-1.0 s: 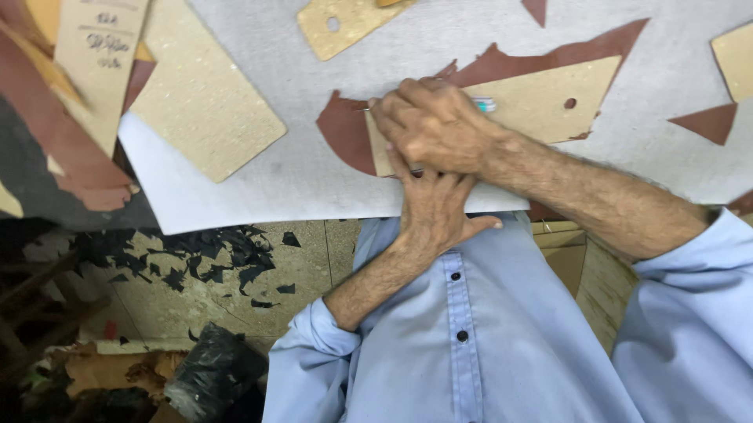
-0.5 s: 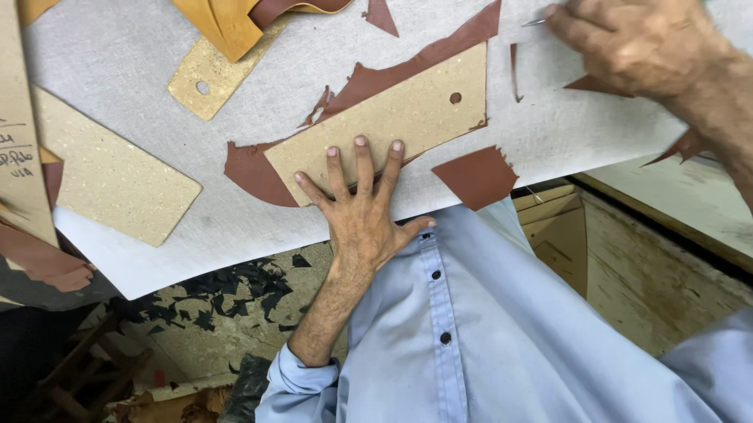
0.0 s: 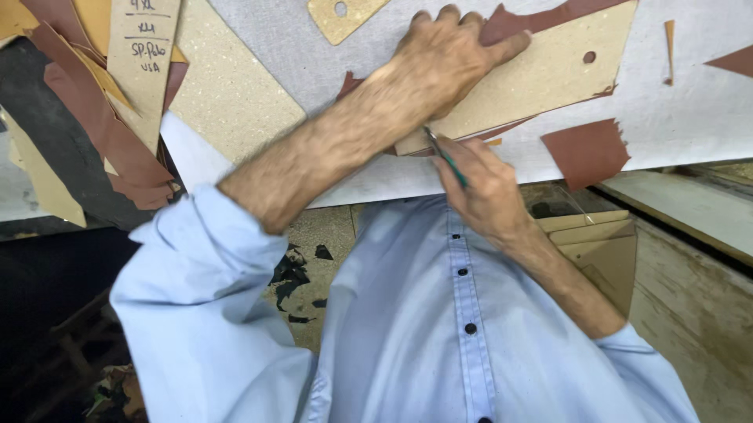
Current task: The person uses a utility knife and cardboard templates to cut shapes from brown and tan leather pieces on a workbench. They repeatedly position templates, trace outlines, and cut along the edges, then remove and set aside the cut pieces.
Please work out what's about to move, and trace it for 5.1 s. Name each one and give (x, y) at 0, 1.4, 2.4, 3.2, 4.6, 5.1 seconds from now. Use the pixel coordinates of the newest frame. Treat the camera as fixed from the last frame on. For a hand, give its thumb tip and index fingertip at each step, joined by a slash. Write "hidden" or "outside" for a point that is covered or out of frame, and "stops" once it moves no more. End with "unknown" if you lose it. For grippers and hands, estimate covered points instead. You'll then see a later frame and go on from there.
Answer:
teal utility knife: (445, 156) (561, 62) (479, 81) (527, 181) outside outside
rectangular cardboard template with hole: (518, 82) (506, 85) (394, 138) hidden hidden hidden
rectangular brown leather piece with tan back: hidden (419, 117) (411, 77) outside stops
curved brown leather offcut: (349, 85) (312, 13) stops
narrow jagged brown leather strip: (535, 20) (547, 6) (547, 6) (547, 6) hidden hidden
left hand: (470, 63)/(521, 31) (364, 56)/(323, 25) (339, 140)/(337, 104) (350, 110)/(333, 73) outside (302, 61)/(300, 34)
right hand: (441, 162)/(441, 139) (542, 105)/(564, 41) (452, 105)/(449, 73) (509, 164)/(521, 147) outside outside

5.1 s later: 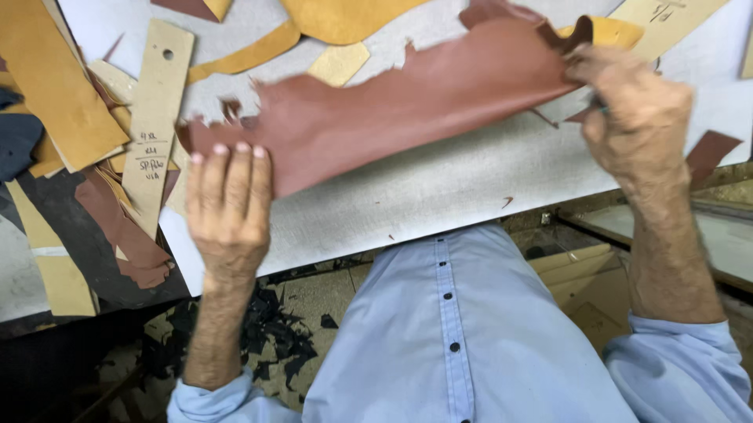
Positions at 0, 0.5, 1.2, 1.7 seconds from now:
teal utility knife: (598, 43) (573, 99) (568, 129) (593, 163)
large brown leather sheet with tan back: (400, 108) (378, 167) (359, 185) (438, 173)
left hand: (260, 163)/(256, 146) (295, 225)/(295, 203) (299, 225)/(299, 207) (401, 228)/(372, 189)
right hand: (616, 72)/(595, 63) (553, 99)/(568, 86) (555, 117)/(557, 117) (594, 143)/(595, 145)

